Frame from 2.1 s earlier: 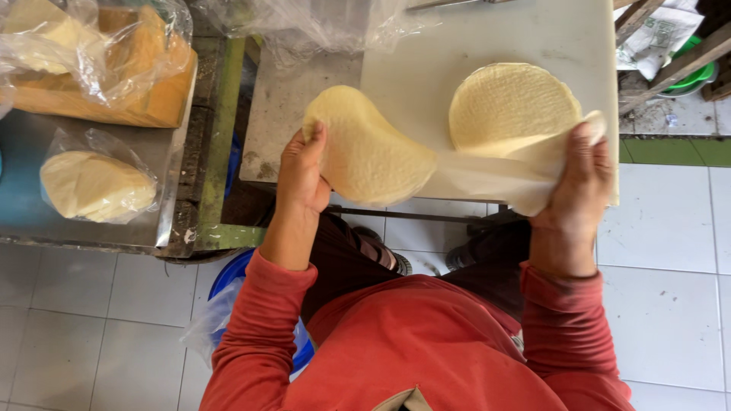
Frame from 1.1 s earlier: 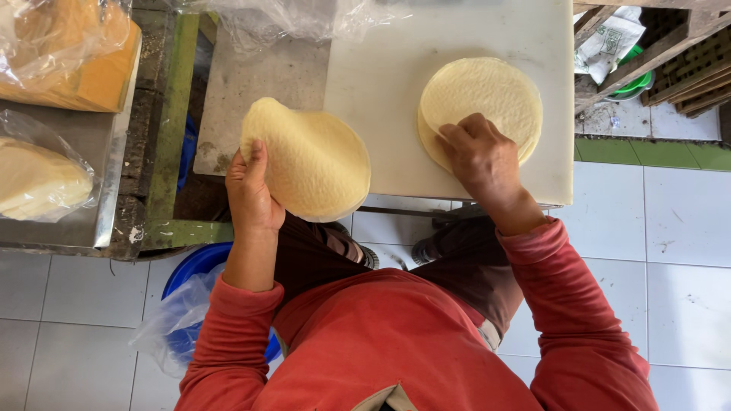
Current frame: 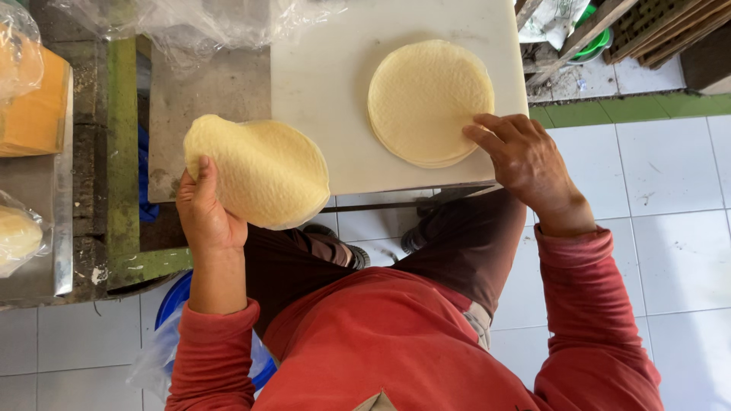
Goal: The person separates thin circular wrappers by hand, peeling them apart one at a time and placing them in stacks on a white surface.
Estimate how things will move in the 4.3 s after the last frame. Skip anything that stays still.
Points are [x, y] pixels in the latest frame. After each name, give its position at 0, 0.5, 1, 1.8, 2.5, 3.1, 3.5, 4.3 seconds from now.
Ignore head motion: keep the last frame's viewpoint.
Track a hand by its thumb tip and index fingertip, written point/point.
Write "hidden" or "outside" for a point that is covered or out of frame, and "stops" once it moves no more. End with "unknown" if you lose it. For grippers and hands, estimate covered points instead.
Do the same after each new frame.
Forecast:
small stack of round wrappers: [260, 171] [274, 178] [264, 175] [254, 176] [257, 177] [255, 169] stops
left hand: [201, 158]/[216, 144] [214, 175]/[224, 161] [237, 211]/[233, 188] [256, 234]/[254, 205] [263, 231]/[257, 212] [255, 229]/[252, 206] [255, 227]/[258, 215] [277, 230]/[276, 221]
right hand: [499, 138]/[478, 128] [406, 186]/[404, 165] [293, 221]/[266, 199] [269, 246]/[261, 213] [282, 209]/[279, 211] [269, 238]/[254, 227] [273, 221]/[271, 211] [265, 224]/[265, 212]

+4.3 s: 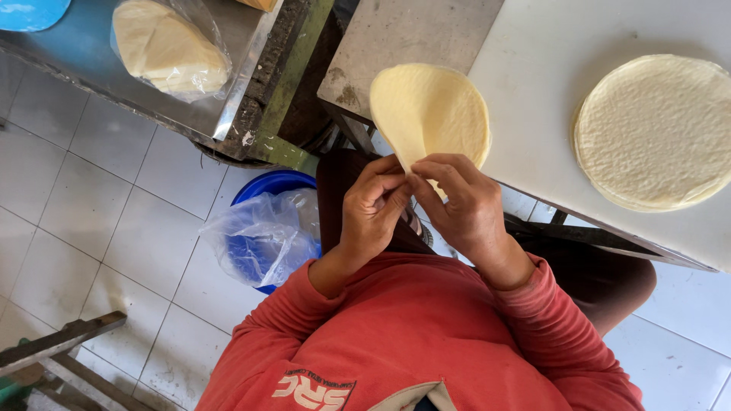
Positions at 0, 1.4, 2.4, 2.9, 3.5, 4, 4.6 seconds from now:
left hand: [411, 187]/[414, 177] [401, 171]/[397, 161] [397, 168]/[388, 151] [404, 176]/[393, 159] [399, 176]/[390, 160] [393, 172]/[390, 160] [387, 164]/[386, 160]
right hand: [411, 177]/[418, 166] [414, 168]/[423, 166] [403, 162]/[408, 153] [405, 152]/[402, 158] [406, 155]/[399, 159] [402, 160]/[399, 161] [401, 163]/[403, 164]

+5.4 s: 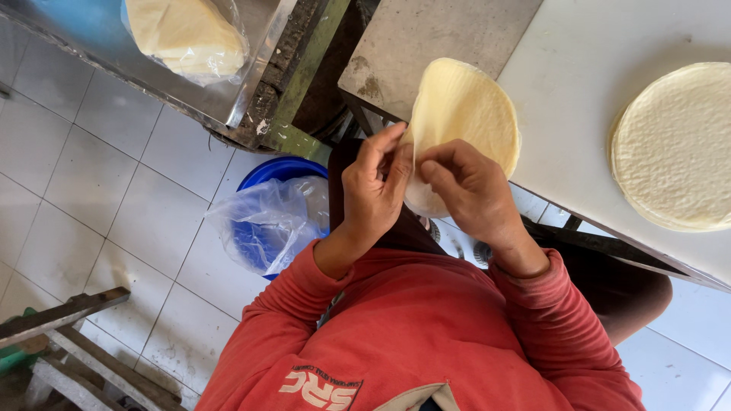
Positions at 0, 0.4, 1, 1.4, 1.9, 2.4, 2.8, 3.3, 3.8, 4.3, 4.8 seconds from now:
small stack of round wrappers: [465, 116] [471, 114] [476, 116] [483, 117] [480, 117] [483, 119] [473, 127] [472, 125] [490, 158] [544, 158] [529, 120]
thin round wrapper: hidden hidden hidden hidden hidden hidden hidden [483, 148] [513, 161] [644, 179] [637, 198]
thin round wrapper: hidden hidden hidden hidden hidden hidden hidden hidden hidden [565, 121] [531, 126]
left hand: [410, 151]/[400, 126] [426, 169]/[424, 149] [445, 186]/[446, 167] [439, 181]/[443, 163] [454, 178]/[462, 156] [443, 182]/[450, 162] [428, 163]/[437, 163] [452, 178]/[450, 177] [469, 175]/[473, 174] [496, 132]/[525, 120] [477, 81]/[506, 61]
right hand: [430, 164]/[427, 161] [439, 153]/[439, 155] [460, 161]/[464, 154] [460, 162]/[456, 151] [474, 162]/[474, 149] [468, 159]/[465, 161] [452, 171]/[454, 169] [491, 155]/[483, 156] [539, 159]/[515, 166] outside/[706, 196] outside

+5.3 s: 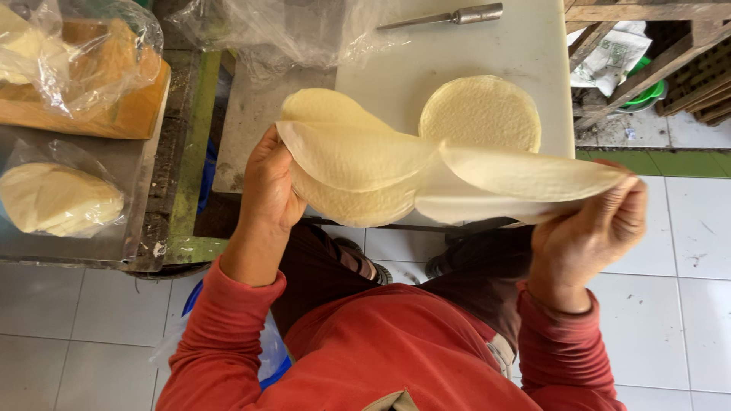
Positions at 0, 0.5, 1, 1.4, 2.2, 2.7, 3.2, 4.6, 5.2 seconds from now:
small stack of round wrappers: [348, 160] [345, 113] [350, 131] stops
thin round wrapper: [520, 185] [608, 219] [620, 112] [469, 101] [465, 114] [468, 122] [450, 128] stops
thin round wrapper: [352, 154] [350, 121] [338, 105] [340, 106] [341, 106] [342, 105] [340, 104] [328, 135] [384, 126]
left hand: [298, 134]/[307, 119] [319, 85]/[321, 76] [308, 123]/[289, 101] [313, 126]/[305, 109] [315, 128]/[308, 113] [316, 126]/[311, 113] [315, 126]/[310, 112] [299, 120]/[303, 112] [300, 134]/[288, 111]
right hand: [630, 183]/[588, 187] [615, 132]/[625, 151] [661, 53]/[654, 65] [473, 129]/[460, 123] [428, 165]/[440, 152] [520, 112]/[530, 103] [529, 110]/[537, 90] [365, 139]/[352, 136] [412, 104]/[385, 90]

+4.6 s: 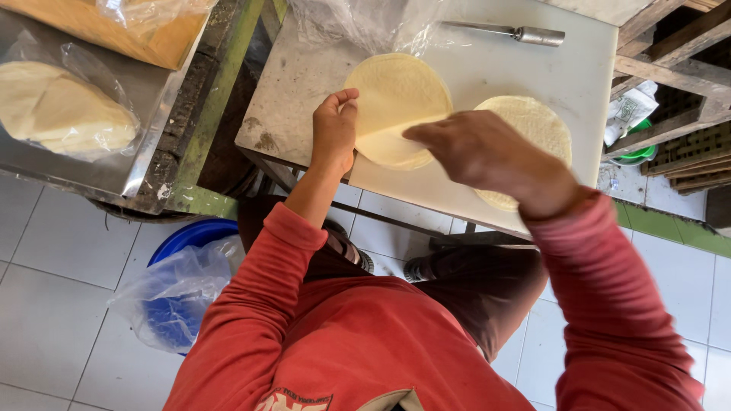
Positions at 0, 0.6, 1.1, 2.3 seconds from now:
thin round wrapper: [394, 128] [497, 141] [527, 153] [515, 156]
left hand: [354, 102]/[359, 94] [354, 117]/[350, 89] [407, 154]/[451, 116] [479, 159]/[473, 114]
right hand: [433, 142]/[417, 135] [537, 126]/[513, 105] [585, 105]/[566, 104] [549, 164]/[572, 131]

